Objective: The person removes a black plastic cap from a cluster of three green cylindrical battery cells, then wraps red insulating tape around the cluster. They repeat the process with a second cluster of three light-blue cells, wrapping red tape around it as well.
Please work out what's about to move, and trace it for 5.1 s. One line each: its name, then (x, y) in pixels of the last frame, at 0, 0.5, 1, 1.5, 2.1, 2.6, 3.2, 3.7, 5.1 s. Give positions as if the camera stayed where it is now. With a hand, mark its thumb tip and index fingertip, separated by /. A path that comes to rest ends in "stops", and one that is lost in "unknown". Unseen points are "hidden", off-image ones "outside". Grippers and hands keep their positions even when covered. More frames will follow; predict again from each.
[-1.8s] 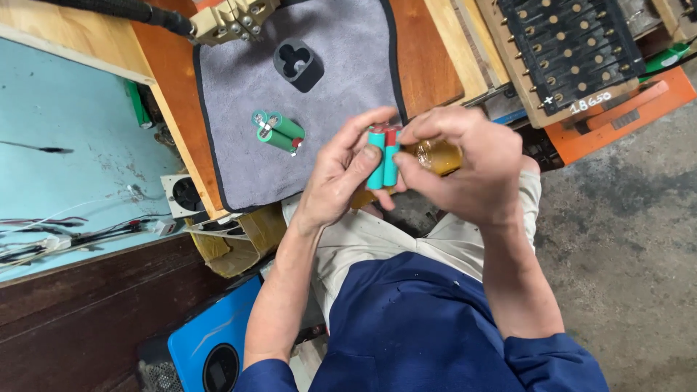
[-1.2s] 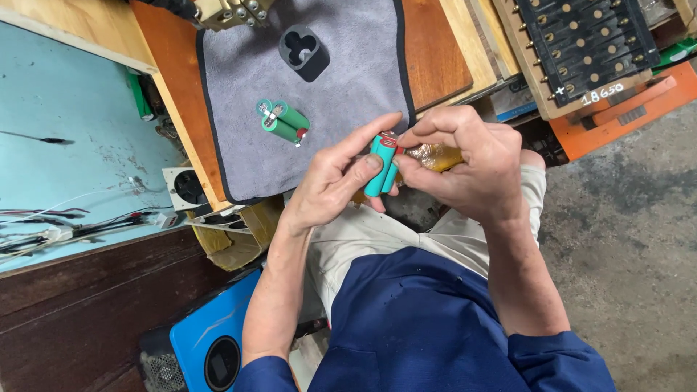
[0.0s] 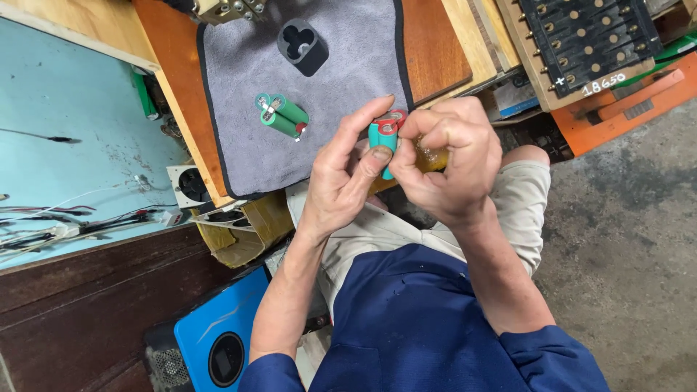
light-blue three-cell battery cluster: (384, 144) (395, 143) (381, 89) (380, 46) (368, 55) stops
small piece of red tape: (403, 126) (411, 123) (441, 101) (373, 128) (301, 157) (305, 157) (294, 150) (287, 141) hidden
left hand: (384, 150)/(385, 104) (385, 139)/(392, 99) (391, 88)/(376, 46) (408, 81)/(382, 42) (298, 159)/(303, 150) (293, 158)/(302, 154) (294, 159)/(292, 146) (287, 151)/(287, 137) (278, 125)/(261, 98)
right hand: (409, 130)/(435, 146) (418, 127)/(455, 116) (443, 110)/(479, 93) (434, 124)/(460, 122) (320, 159)/(345, 163) (313, 152)/(337, 126) (304, 143)/(330, 127) (300, 150)/(319, 109) (288, 115)/(322, 108)

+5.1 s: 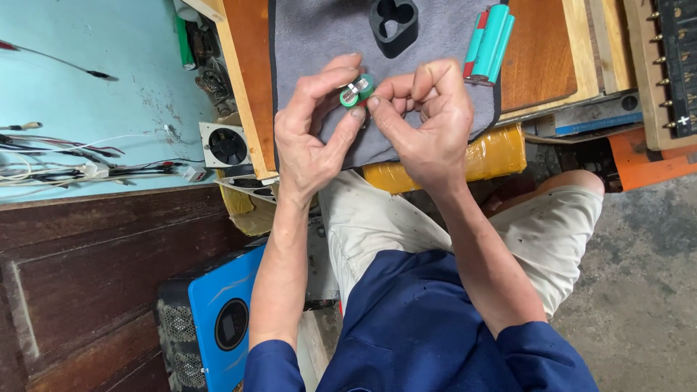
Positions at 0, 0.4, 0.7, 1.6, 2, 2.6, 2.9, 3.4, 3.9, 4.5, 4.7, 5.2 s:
left hand: (362, 108)/(353, 75) (360, 106)/(353, 77) (361, 104)/(345, 69) (352, 107)/(348, 64) (356, 104)/(354, 63) (359, 106)/(356, 65) (359, 102)/(356, 66) (362, 102)/(357, 67) (360, 103)/(343, 60) (361, 106)/(347, 101) (360, 108)/(348, 103) (368, 115)/(349, 71)
right hand: (374, 98)/(418, 99) (371, 96)/(418, 104) (370, 98)/(418, 108) (366, 96)/(388, 100) (372, 96)/(395, 94) (369, 98)/(391, 89) (371, 100)/(392, 91) (374, 95)/(372, 87) (372, 97)/(377, 83) (370, 95)/(378, 84) (370, 94)/(379, 85) (367, 101)/(373, 78)

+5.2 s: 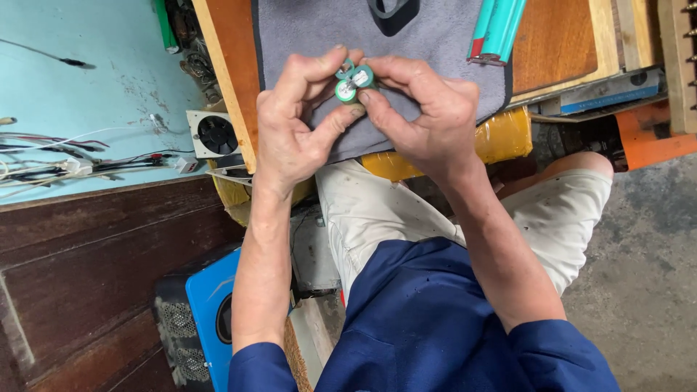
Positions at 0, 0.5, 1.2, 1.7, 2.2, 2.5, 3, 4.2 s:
left hand: (365, 105)/(344, 55) (354, 101)/(335, 81) (359, 103)/(354, 94) (354, 102)/(345, 85) (356, 99)/(344, 82) (358, 99)/(347, 80) (358, 99)/(345, 82) (359, 99)/(345, 85)

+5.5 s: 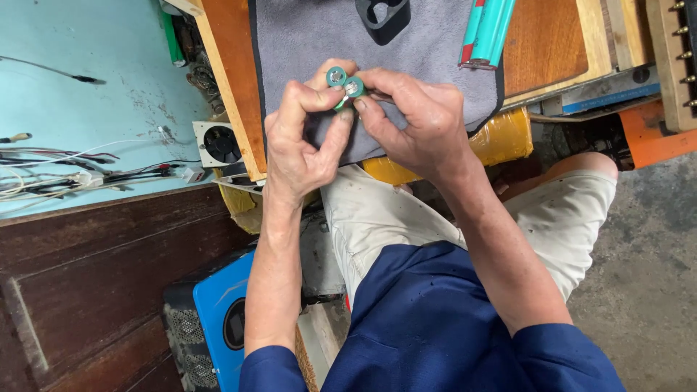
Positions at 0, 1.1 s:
green three-cell battery cluster: (344, 86) (326, 82)
left hand: (350, 110)/(339, 98) (349, 92)/(315, 57)
right hand: (363, 96)/(361, 81) (380, 115)/(387, 87)

